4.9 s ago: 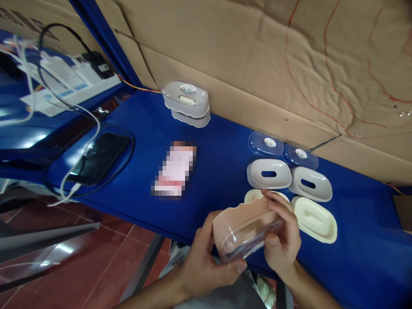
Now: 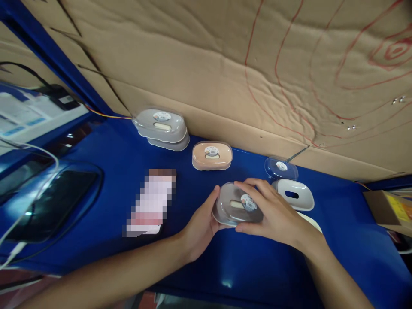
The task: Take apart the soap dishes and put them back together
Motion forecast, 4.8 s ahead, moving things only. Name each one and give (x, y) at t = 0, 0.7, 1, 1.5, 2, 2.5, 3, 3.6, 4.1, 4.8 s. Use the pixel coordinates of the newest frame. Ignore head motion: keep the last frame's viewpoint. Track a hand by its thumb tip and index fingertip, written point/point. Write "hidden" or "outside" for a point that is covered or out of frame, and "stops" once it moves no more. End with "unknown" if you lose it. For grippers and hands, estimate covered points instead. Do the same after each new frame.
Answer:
grey slotted soap dish insert: (236, 208) (242, 204) (248, 182) (249, 163) stops
clear soap dish lid with sticker: (242, 202) (245, 200) (251, 179) (250, 158) stops
cream soap dish base: (236, 205) (243, 203) (250, 182) (248, 161) stops
grey slotted soap dish insert: (294, 195) (294, 195) (294, 195) (294, 195) (294, 195) (292, 195) (291, 193) (258, 205) (250, 212) (244, 214)
clear soap dish lid with sticker: (281, 168) (281, 168) (281, 168) (281, 168) (281, 168) (281, 168) (281, 168) (281, 168) (281, 168) (280, 177)
cream soap dish base: (311, 223) (311, 223) (311, 223) (311, 223) (274, 230) (248, 220) (246, 221) (240, 214) (253, 213) (247, 212)
left hand: (221, 186)/(239, 191) (223, 186)/(240, 188) (222, 191)/(230, 185) (231, 203)/(242, 200) (240, 208)/(247, 209) (232, 200)/(243, 203) (232, 202)/(242, 204) (230, 195)/(245, 196) (230, 195)/(250, 202) (229, 193)/(241, 198)
right hand: (238, 227)/(235, 184) (247, 219)/(240, 177) (247, 194)/(250, 161) (285, 202)/(285, 185) (260, 248)/(254, 236) (279, 201)/(278, 192) (262, 197)/(261, 180) (258, 222)/(255, 209) (250, 235)/(239, 223) (277, 190)/(282, 175)

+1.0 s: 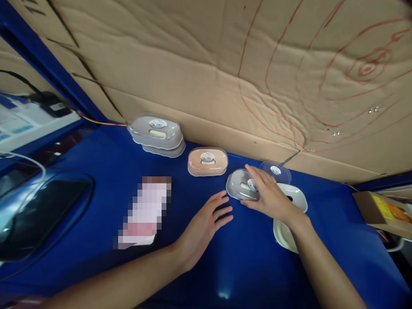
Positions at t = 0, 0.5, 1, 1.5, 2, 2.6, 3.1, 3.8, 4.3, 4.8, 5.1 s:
grey slotted soap dish insert: (244, 187) (243, 168) stops
clear soap dish lid with sticker: (246, 184) (244, 163) stops
cream soap dish base: (245, 187) (242, 167) stops
grey slotted soap dish insert: (293, 198) (293, 198) (293, 198) (289, 199) (287, 197) (256, 210) (249, 218) (243, 220) (241, 221) (244, 228) (249, 231)
clear soap dish lid with sticker: (276, 172) (276, 172) (276, 172) (276, 172) (276, 172) (276, 172) (276, 172) (274, 182) (268, 201) (247, 227) (250, 231)
cream soap dish base: (285, 235) (285, 235) (283, 239) (251, 229) (247, 228) (239, 221) (253, 219) (246, 217) (243, 219) (248, 223) (254, 227)
left hand: (218, 197)/(226, 191) (227, 209)/(238, 206) (236, 214)/(244, 214) (229, 206)/(239, 208) (228, 208)/(238, 210) (226, 201)/(241, 202) (226, 200)/(246, 207) (225, 199)/(237, 203) (225, 200)/(238, 207) (232, 208)/(243, 208) (244, 236)/(251, 211)
right hand: (243, 199)/(245, 166) (280, 206)/(279, 189) (257, 254)/(251, 242) (274, 205)/(273, 196) (258, 202)/(256, 185) (254, 228)/(251, 214) (247, 241)/(235, 229) (271, 194)/(276, 179) (263, 215)/(268, 189) (240, 254)/(247, 211) (244, 258)/(250, 217)

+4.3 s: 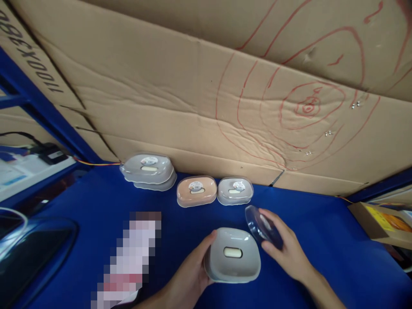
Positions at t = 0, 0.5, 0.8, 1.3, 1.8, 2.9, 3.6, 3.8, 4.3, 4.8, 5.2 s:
pink slotted soap dish insert: (196, 192) (196, 192) (196, 192) (196, 192) (196, 192) (198, 191) (225, 262) (222, 270) (226, 269) (224, 258) (224, 248)
clear soap dish lid with sticker: (196, 187) (196, 187) (196, 187) (196, 187) (196, 187) (199, 188) (218, 240) (204, 221) stops
cream soap dish base: (197, 191) (197, 191) (197, 191) (197, 191) (197, 191) (199, 192) (227, 258) (225, 270) (227, 269) (239, 287) outside
grey slotted soap dish insert: (233, 255) (236, 262) (238, 266) (235, 263) (233, 252) (275, 203) stops
clear soap dish lid with sticker: (263, 226) (241, 261) (243, 265) (245, 271) (234, 245) (275, 198) stops
cream soap dish base: (233, 252) (236, 257) (239, 262) (240, 260) (233, 250) (271, 200) stops
left hand: (217, 231)/(233, 237) (222, 241)/(236, 239) (233, 273)/(243, 241) (247, 306)/(243, 242) (225, 238)/(231, 233) (209, 227)/(210, 204) (221, 246)/(217, 218) (210, 230)/(205, 207) (236, 296)/(235, 240) (230, 247)/(231, 242) (229, 267)/(226, 241)
right hand: (259, 243)/(260, 213) (238, 298)/(240, 242) (242, 303)/(242, 248) (239, 305)/(239, 266) (245, 281)/(242, 247) (273, 219)/(270, 207) (239, 277)/(235, 238) (239, 289)/(228, 257) (238, 292)/(233, 262) (255, 268)/(247, 266) (241, 294)/(230, 286)

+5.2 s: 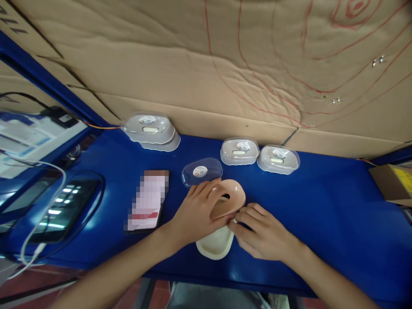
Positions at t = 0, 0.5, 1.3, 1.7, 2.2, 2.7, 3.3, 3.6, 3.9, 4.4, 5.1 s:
pink slotted soap dish insert: (225, 199) (217, 188) (215, 187) (211, 180) (207, 177) (201, 170) stops
cream soap dish base: (216, 239) (228, 225) (222, 231) (217, 217) (208, 214) (193, 210) stops
grey slotted soap dish insert: (239, 154) (239, 154) (239, 154) (239, 154) (239, 154) (239, 155) (250, 191) (251, 191) (253, 209) (251, 211) (254, 216)
clear soap dish lid with sticker: (240, 149) (240, 149) (240, 149) (240, 149) (240, 149) (240, 149) (252, 187) (253, 158) (240, 152) stops
cream soap dish base: (239, 153) (239, 153) (239, 153) (239, 153) (239, 153) (238, 154) (249, 190) (251, 190) (252, 209) (251, 210) (255, 216)
left hand: (229, 213)/(227, 193) (224, 200)/(219, 182) (225, 202)/(221, 188) (224, 201)/(224, 181) (212, 194)/(216, 178) (211, 191)/(222, 178) (239, 213)/(238, 174) (241, 207)/(248, 190) (249, 232)/(251, 225) (248, 237)/(251, 196) (248, 237)/(253, 197)
right hand: (238, 231)/(229, 226) (232, 245)/(229, 235) (228, 255)/(221, 249) (229, 241)/(215, 235) (239, 221)/(227, 215) (244, 173)/(238, 155) (255, 207)/(247, 175) (249, 174)/(250, 149) (237, 164)/(234, 145) (255, 238)/(247, 193) (254, 243)/(246, 201)

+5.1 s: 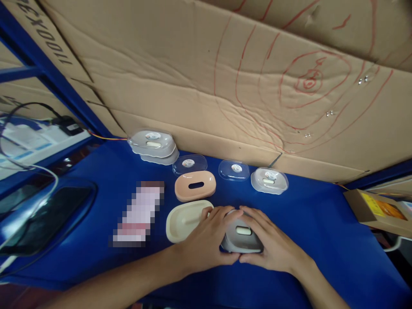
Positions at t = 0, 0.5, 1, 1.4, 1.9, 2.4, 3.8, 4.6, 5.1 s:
grey slotted soap dish insert: (243, 232) (259, 208) (235, 191) stops
cream soap dish base: (243, 231) (242, 236) (238, 228) (235, 218) (235, 218) (235, 218) (235, 218) (237, 222) (232, 224)
grey slotted soap dish insert: (269, 182) (269, 182) (269, 182) (273, 195) (240, 234) (241, 240) (275, 201) (275, 198) (275, 198)
clear soap dish lid with sticker: (270, 177) (270, 177) (270, 177) (274, 190) (252, 231) (266, 187) (262, 174) stops
cream soap dish base: (268, 181) (268, 181) (268, 181) (273, 196) (242, 234) (243, 239) (255, 273) (280, 255) (275, 230)
left hand: (236, 254)/(242, 212) (232, 255)/(243, 219) (236, 248)/(235, 224) (237, 244)/(241, 220) (243, 267)/(232, 203) (238, 276)/(235, 214) (238, 278)/(248, 269) (239, 263)/(248, 245) (225, 221)/(232, 207)
right hand: (241, 261)/(236, 217) (256, 224)/(254, 199) (238, 200)/(231, 184) (269, 202)/(272, 181) (253, 268)/(248, 207) (265, 197)/(264, 186) (276, 215)/(271, 197) (282, 254)/(272, 249) (274, 222)/(267, 213)

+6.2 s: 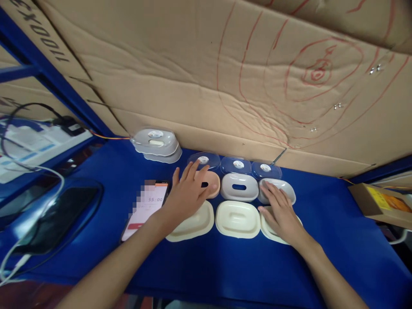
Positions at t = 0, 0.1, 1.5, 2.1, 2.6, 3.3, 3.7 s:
pink slotted soap dish insert: (203, 185) (203, 184) (202, 187) (199, 187) (202, 235) (217, 219) (193, 235)
cream soap dish base: (191, 221) (191, 221) (192, 225) (193, 236) (196, 251) (217, 217) (195, 231)
left hand: (212, 184)/(208, 167) (213, 186)/(210, 168) (188, 240)/(197, 236) (187, 252)/(188, 224) (204, 258)/(175, 217) (205, 213)/(212, 208) (172, 228)/(182, 217)
right hand: (261, 208)/(259, 188) (259, 210)/(257, 190) (230, 217)/(218, 210) (212, 200)/(201, 197) (224, 256)/(205, 248) (232, 243)/(211, 234) (211, 189)/(202, 176)

